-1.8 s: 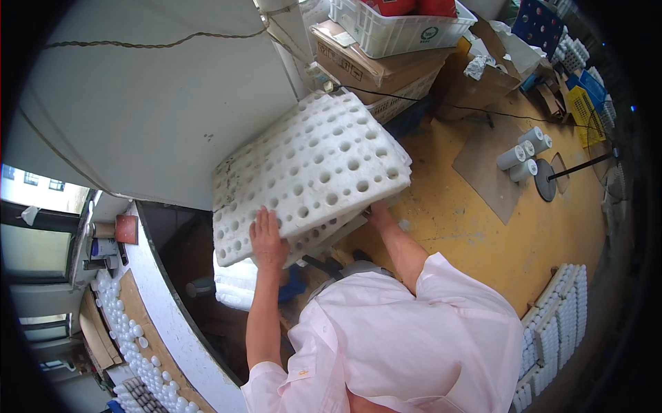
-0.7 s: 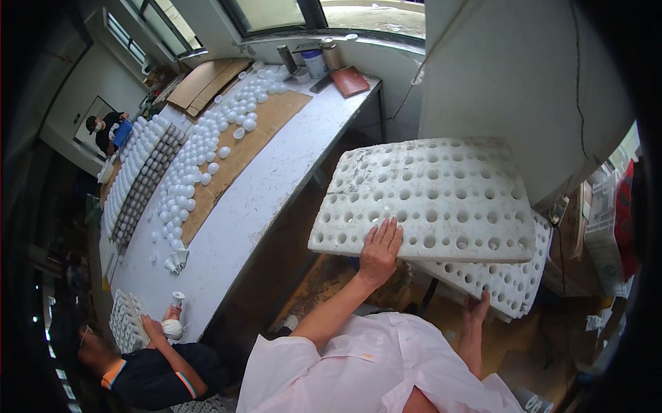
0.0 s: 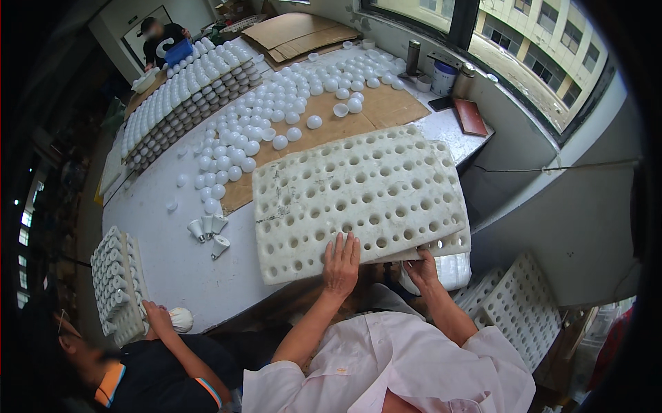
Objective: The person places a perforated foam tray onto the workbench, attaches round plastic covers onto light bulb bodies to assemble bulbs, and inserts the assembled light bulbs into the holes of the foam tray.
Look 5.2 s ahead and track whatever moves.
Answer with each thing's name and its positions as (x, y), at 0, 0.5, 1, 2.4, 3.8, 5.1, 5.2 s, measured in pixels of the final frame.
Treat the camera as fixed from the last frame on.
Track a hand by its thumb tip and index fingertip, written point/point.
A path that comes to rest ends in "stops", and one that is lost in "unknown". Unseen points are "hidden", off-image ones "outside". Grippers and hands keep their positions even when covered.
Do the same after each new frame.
white perforated foam tray: (354, 201) (329, 181) (331, 183) (330, 171) (322, 170) stops
left hand: (354, 257)/(356, 240) (323, 236)/(313, 216) (266, 224)/(265, 228) (258, 217)/(251, 206) (255, 218)/(259, 221) (277, 222)/(279, 222) (277, 221)/(279, 221)
right hand: (417, 251)/(415, 241) (391, 213)/(390, 213) (399, 164)/(405, 161) (401, 129)/(397, 124) (397, 129)/(395, 128) (391, 132)/(389, 130) (391, 131)/(389, 129)

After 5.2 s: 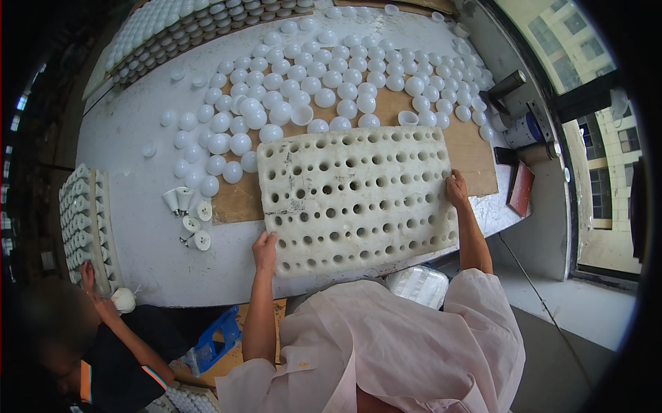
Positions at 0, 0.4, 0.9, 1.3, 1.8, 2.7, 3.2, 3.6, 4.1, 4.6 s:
white light bulb body: (198, 241) (198, 241) (198, 241) (198, 241) (213, 244) (270, 266) (272, 274) (270, 283) (275, 292) (277, 262)
round white plastic cover: (209, 186) (209, 186) (209, 186) (209, 186) (209, 186) (304, 247) (298, 256) (291, 275) (299, 290) (295, 256)
left hand: (274, 233)/(276, 229) (260, 220)/(254, 204) (264, 230)/(257, 210) (211, 252)/(197, 237) (219, 253)/(208, 242) (280, 277)/(284, 259) (282, 285)/(284, 269) (288, 292)/(284, 279) (296, 300)/(291, 286) (290, 272)/(294, 267)
right hand: (447, 178)/(445, 171) (456, 180)/(451, 173) (455, 178)/(448, 172) (302, 171)/(292, 157) (222, 196)/(209, 185) (304, 272)/(296, 224) (300, 282)/(287, 238) (299, 297)/(272, 256) (292, 299)/(269, 272) (291, 275)/(282, 244)

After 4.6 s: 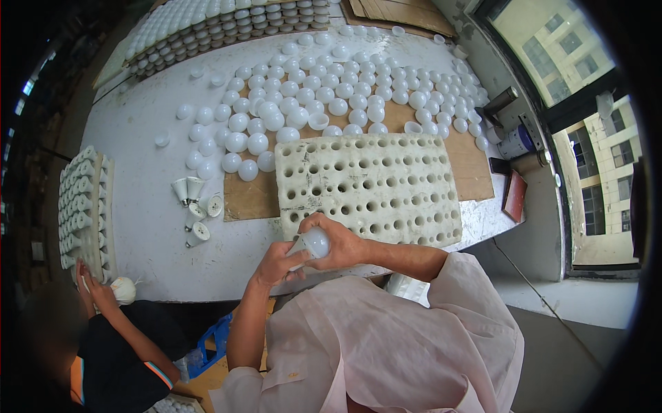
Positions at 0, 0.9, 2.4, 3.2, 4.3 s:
white perforated foam tray: (367, 191) (362, 198) (344, 207) stops
white light bulb body: (298, 248) (254, 171) stops
round white plastic cover: (316, 243) (250, 157) stops
white light bulb body: (198, 234) (198, 234) (192, 229) (256, 237) (259, 284)
round white plastic cover: (319, 121) (319, 121) (316, 132) (299, 221) (309, 244)
left hand: (309, 259)/(311, 258) (294, 245)/(290, 239) (207, 245)/(199, 232) (288, 224)/(269, 217) (295, 283)/(291, 257)
right hand: (310, 262)/(304, 230) (430, 171)/(451, 158) (322, 128)/(329, 110) (308, 212)/(293, 205) (316, 268)/(298, 225)

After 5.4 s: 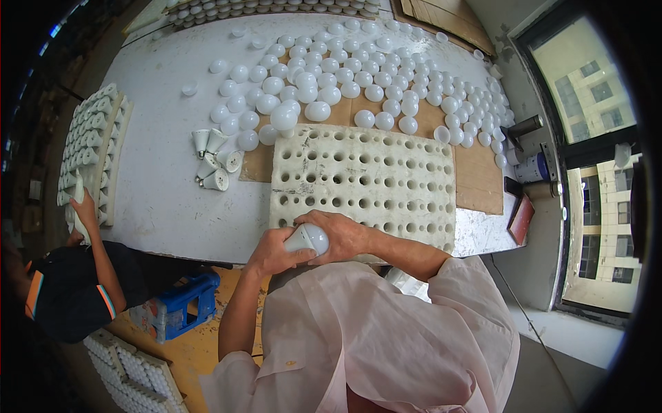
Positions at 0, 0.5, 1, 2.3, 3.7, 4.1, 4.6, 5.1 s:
white light bulb body: (296, 242) (298, 243) (308, 246) (309, 209) hidden (312, 133) stops
round white plastic cover: (314, 239) (316, 241) (328, 241) (318, 188) (311, 118) stops
white light bulb body: (215, 181) (215, 181) (215, 181) (215, 181) (228, 188) (267, 202) (301, 227) (299, 238)
round white plastic cover: (364, 119) (364, 119) (364, 119) (364, 119) (369, 122) (349, 180) (335, 208) (325, 228)
left hand: (314, 256)/(304, 245) (317, 246)/(312, 243) (328, 247)/(322, 249) (282, 204)/(305, 210) (230, 205)/(220, 189) (270, 218)/(277, 201) (308, 245)/(312, 231) (312, 252)/(309, 241)
right hand: (313, 265)/(299, 222) (306, 257)/(296, 224) (317, 252)/(312, 237) (309, 209)/(322, 169) (372, 129)/(372, 110) (351, 199)/(343, 163) (332, 236)/(322, 192) (324, 254)/(308, 210)

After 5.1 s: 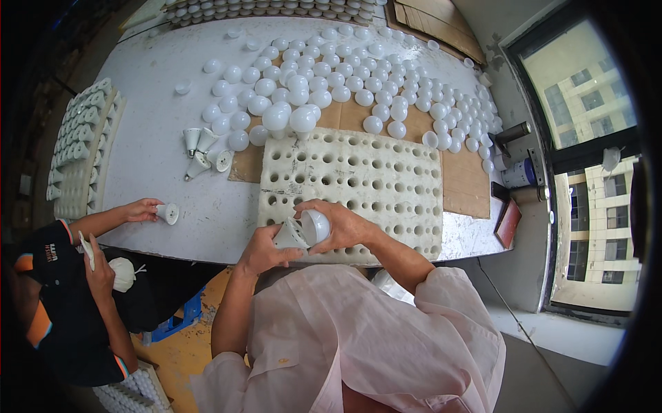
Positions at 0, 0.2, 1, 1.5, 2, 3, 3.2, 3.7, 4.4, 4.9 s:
white light bulb body: (289, 236) (291, 241) (298, 244) (290, 221) (329, 137) stops
round white plastic cover: (314, 227) (309, 238) (317, 243) (303, 204) (331, 124) stops
white light bulb body: (168, 213) (168, 213) (168, 213) (168, 213) (203, 202) (259, 185) (301, 186) (299, 214) (294, 229) (299, 233)
round white plastic cover: (372, 125) (372, 125) (372, 125) (372, 125) (372, 125) (366, 142) (349, 179) (329, 209) (313, 232) (317, 242)
left hand: (301, 251)/(298, 241) (303, 258)/(298, 247) (313, 257)/(307, 251) (276, 212)/(294, 220) (192, 221)/(189, 199) (257, 214)/(259, 200) (296, 218)/(300, 207) (302, 237)/(305, 228) (305, 248)/(301, 240) (316, 248)/(306, 241)
right hand: (312, 254)/(298, 209) (311, 262)/(293, 220) (309, 259)/(300, 240) (299, 226)/(301, 187) (334, 142)/(341, 116) (368, 149)/(366, 124) (347, 199)/(342, 159) (321, 239)/(316, 194) (310, 255)/(297, 215) (311, 255)/(295, 229)

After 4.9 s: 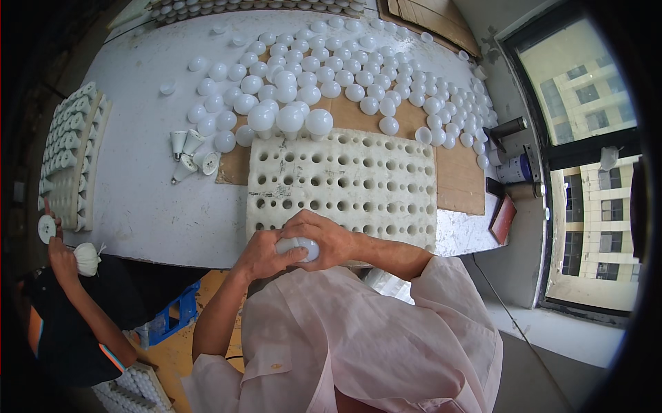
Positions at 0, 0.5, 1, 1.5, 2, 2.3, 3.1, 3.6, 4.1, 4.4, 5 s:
white light bulb body: (286, 247) (298, 252) (300, 240) (330, 182) hidden hidden hidden (345, 139) stops
round white plastic cover: (306, 249) (314, 254) (314, 242) (336, 173) (349, 124) stops
white light bulb body: (48, 228) (48, 228) (48, 228) (48, 228) (48, 228) (48, 228) (220, 200) (286, 223) (279, 238) (277, 244) (281, 250)
round white plastic cover: (389, 126) (389, 126) (389, 126) (389, 126) (382, 110) (388, 129) (348, 180) (321, 206) (316, 215) (305, 234) (302, 249)
left hand: (305, 255)/(295, 246) (309, 256)/(302, 253) (308, 242)/(304, 247) (267, 216)/(278, 221) (220, 226)/(219, 222) (180, 220)/(169, 207) (227, 216)/(225, 201) (291, 243)/(298, 225) (290, 250)/(294, 235) (295, 255)/(291, 243) (302, 256)/(294, 246)
right hand: (301, 261)/(283, 237) (303, 264)/(295, 247) (306, 254)/(298, 235) (321, 189)/(333, 156) (367, 113)/(376, 104) (381, 133)/(394, 119) (345, 201)/(341, 161) (322, 228)/(308, 188) (313, 243)/(301, 200) (308, 257)/(288, 216) (303, 263)/(282, 232)

